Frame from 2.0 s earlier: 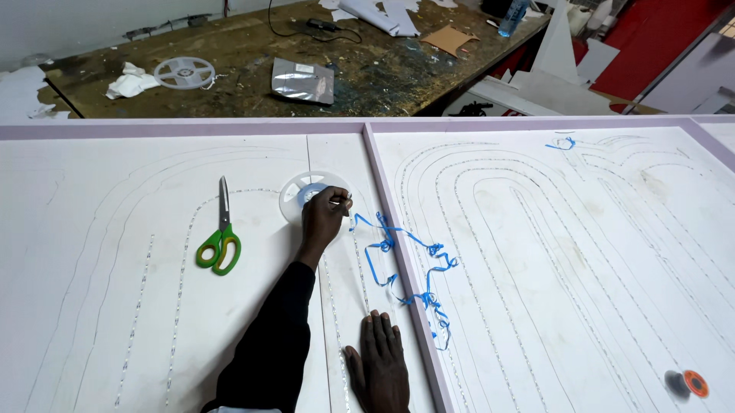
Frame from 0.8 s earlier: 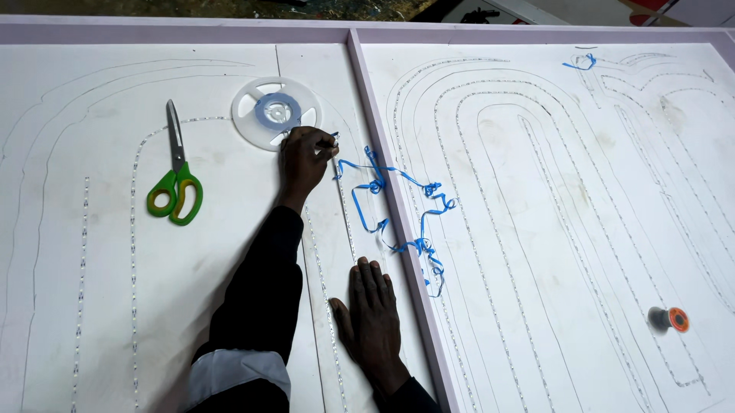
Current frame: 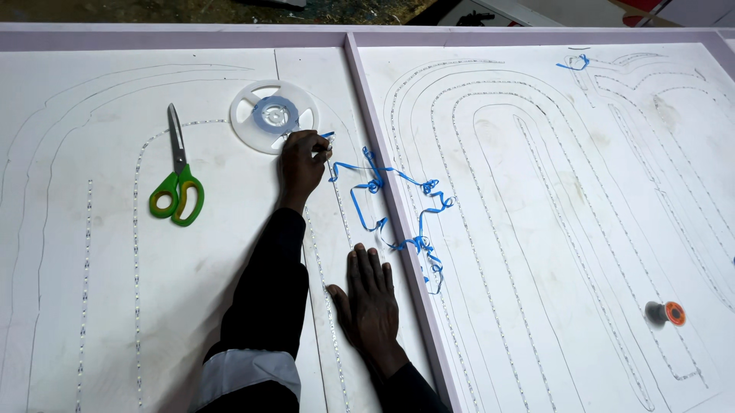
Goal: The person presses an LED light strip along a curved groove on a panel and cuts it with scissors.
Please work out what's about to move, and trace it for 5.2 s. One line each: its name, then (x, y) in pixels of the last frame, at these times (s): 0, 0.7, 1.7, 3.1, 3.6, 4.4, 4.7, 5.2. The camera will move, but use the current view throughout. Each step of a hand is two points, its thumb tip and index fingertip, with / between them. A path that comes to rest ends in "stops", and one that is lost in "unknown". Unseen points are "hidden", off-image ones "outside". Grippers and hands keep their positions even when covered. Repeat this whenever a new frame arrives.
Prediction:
white plastic LED strip reel: (274, 116) (274, 116) (274, 116) (274, 116) (274, 116) (274, 116) (237, 75) (246, 65)
white LED light strip: (342, 212) (341, 205) (343, 215) (339, 196) (336, 171) (332, 149) (317, 141) (310, 129)
left hand: (326, 155)/(328, 148) (332, 155)/(328, 148) (328, 154)/(328, 146) (329, 152)/(327, 149) (333, 151)/(330, 148) (310, 139)/(307, 127) (290, 126)/(282, 109) (269, 99)/(249, 76)
right hand: (333, 286)/(352, 251) (339, 257)/(352, 239) (351, 302)/(356, 278) (325, 255)/(343, 223) (321, 220)/(337, 190) (319, 208)/(337, 181) stops

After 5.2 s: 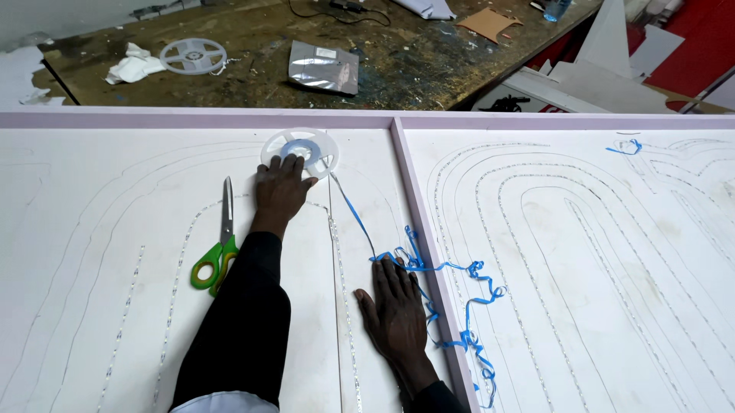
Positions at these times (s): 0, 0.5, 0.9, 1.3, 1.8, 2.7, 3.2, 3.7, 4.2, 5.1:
white plastic LED strip reel: (300, 154) (282, 148) (279, 155) (279, 155) (279, 155) (279, 155) (279, 155) (279, 155) (279, 155) (271, 153)
white LED light strip: (353, 211) (345, 212) (357, 223) (361, 228) (365, 230) (359, 213) (358, 213) (354, 202) (352, 198) (334, 179)
blue adhesive backing ribbon: (434, 268) (434, 268) (434, 268) (424, 242) (392, 159) (382, 193) (396, 206) stops
left hand: (315, 178)/(299, 157) (280, 177)/(289, 158) (339, 217)/(353, 201) (343, 210)/(349, 213) (355, 211)/(357, 210) (347, 178)/(345, 183) (348, 178)/(356, 168) (346, 174)/(352, 166) (340, 174)/(344, 168) (314, 169)/(320, 155)
right hand: (359, 292)/(377, 261) (360, 294)/(377, 262) (364, 288)/(379, 259) (387, 250)/(390, 244) (395, 151)/(394, 150) (365, 207)/(366, 194) (328, 279)/(360, 244) (321, 254)/(354, 221) (313, 243)/(351, 214) (315, 223)/(343, 186)

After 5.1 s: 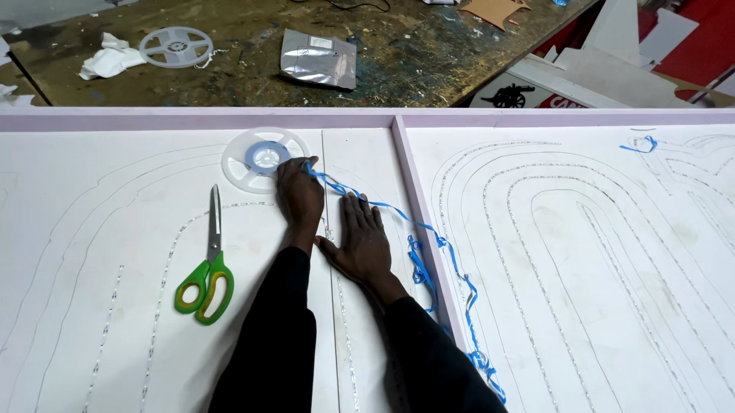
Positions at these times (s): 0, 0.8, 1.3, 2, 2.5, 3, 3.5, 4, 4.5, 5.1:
white plastic LED strip reel: (265, 159) (266, 160) (265, 160) (187, 193) (153, 170) stops
white LED light strip: (334, 188) (331, 178) (324, 179) (289, 185) (280, 182) (314, 182) (317, 181) (316, 178) (313, 176) (308, 172)
green-handled scissors: (214, 260) (214, 260) (193, 281) (193, 256) (201, 255) (193, 255) stops
left hand: (312, 176)/(318, 160) (344, 229)/(353, 194) (269, 194)/(270, 179) (240, 206)/(235, 187) (159, 194)/(141, 188) (301, 180)/(304, 176) (304, 174)/(301, 174) (290, 166)/(289, 166) (285, 164)/(283, 163) (281, 162)/(281, 160)

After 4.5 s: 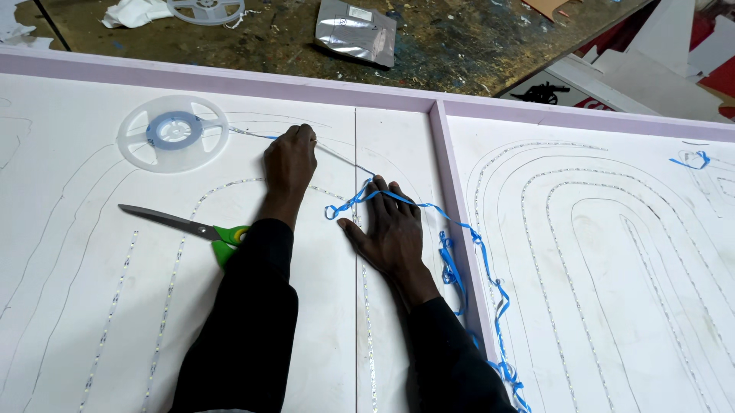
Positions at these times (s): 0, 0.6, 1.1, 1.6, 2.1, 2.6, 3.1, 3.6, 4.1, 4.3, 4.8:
blue adhesive backing ribbon: (436, 209) (436, 209) (436, 209) (434, 188) (312, 202) (372, 222) stops
left hand: (311, 142)/(309, 141) (307, 141)/(307, 138) (299, 145)/(303, 143) (305, 144)/(307, 143) (298, 140)/(297, 135) (295, 140)/(298, 134) (294, 135)/(298, 130) (314, 147)/(319, 140) (312, 140)/(320, 138) stops
right hand: (339, 221)/(371, 184) (340, 215)/(367, 182) (342, 211)/(367, 178) (366, 161)/(372, 143) (319, 214)/(305, 205) (378, 170)/(375, 163) (375, 172)/(376, 168) (379, 175)/(377, 169) (377, 173)/(374, 168) (374, 172)/(371, 171) (376, 177)/(370, 174)

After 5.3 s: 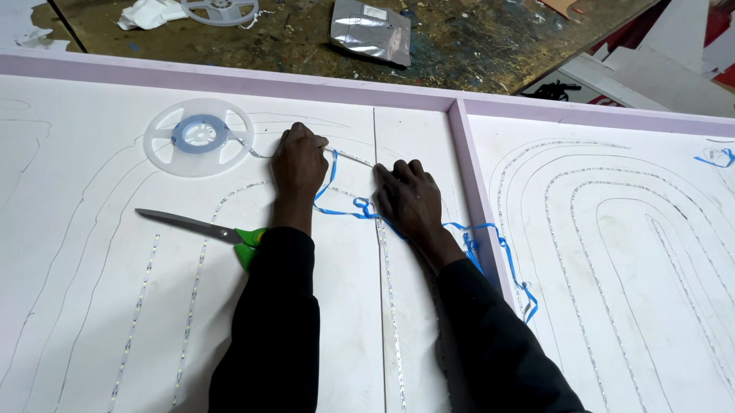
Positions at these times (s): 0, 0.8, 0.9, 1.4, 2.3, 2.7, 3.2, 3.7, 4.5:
white LED light strip: (353, 157) (335, 153) (333, 153) (311, 152) (294, 151) (303, 154) (289, 152) (274, 151) (260, 148)
blue adhesive backing ribbon: (388, 223) (388, 223) (388, 223) (388, 223) (409, 224) (375, 266) (402, 254) stops
left hand: (318, 147)/(325, 144) (308, 146)/(311, 145) (305, 143)/(306, 146) (270, 145)/(271, 147) (245, 144)/(244, 142) (242, 147)/(239, 141) (244, 147)/(241, 140) (242, 150)/(241, 145) (236, 151)/(243, 142)
right hand: (383, 185)/(378, 167) (351, 177)/(355, 159) (351, 177)/(355, 160) (342, 182)/(346, 160) (327, 175)/(332, 173) (214, 255)/(217, 251) (305, 187)/(321, 161) (280, 179)/(301, 149) (268, 174)/(283, 152)

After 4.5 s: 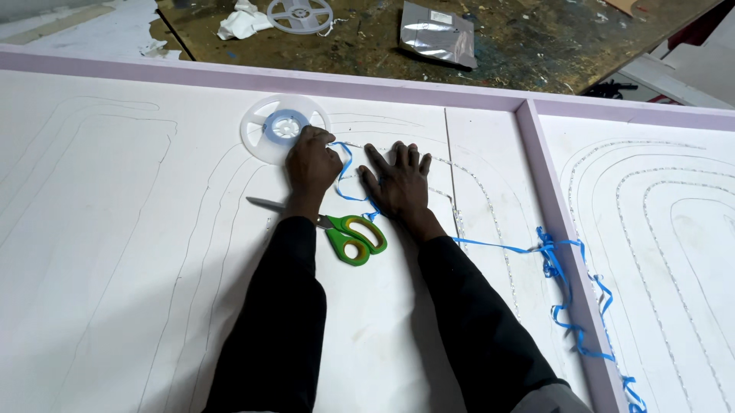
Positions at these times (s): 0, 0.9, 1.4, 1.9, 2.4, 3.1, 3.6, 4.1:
white plastic LED strip reel: (285, 128) (223, 189) (125, 255) stops
white LED light strip: (349, 145) (302, 157) (287, 182) (277, 189) (323, 162) (299, 173) (328, 184) (329, 170)
blue adhesive backing ribbon: (475, 242) (475, 242) (475, 242) (475, 242) (476, 245) (452, 262) (427, 304) (377, 360)
green-handled scissors: (322, 221) (322, 221) (322, 221) (322, 221) (322, 221) (319, 237) (284, 291) (286, 288)
left hand: (326, 147)/(332, 139) (215, 204)/(205, 190) (150, 242)/(133, 244) (343, 174)/(350, 147) (289, 175)/(290, 179) (253, 203)/(265, 189) (305, 199)/(306, 186) (303, 179)/(310, 179)
right hand: (361, 168)/(369, 148) (359, 173)/(371, 150) (363, 172)/(373, 151) (368, 171)/(377, 152) (372, 171)/(381, 157) (341, 223)/(340, 219) (291, 289)/(293, 288) outside

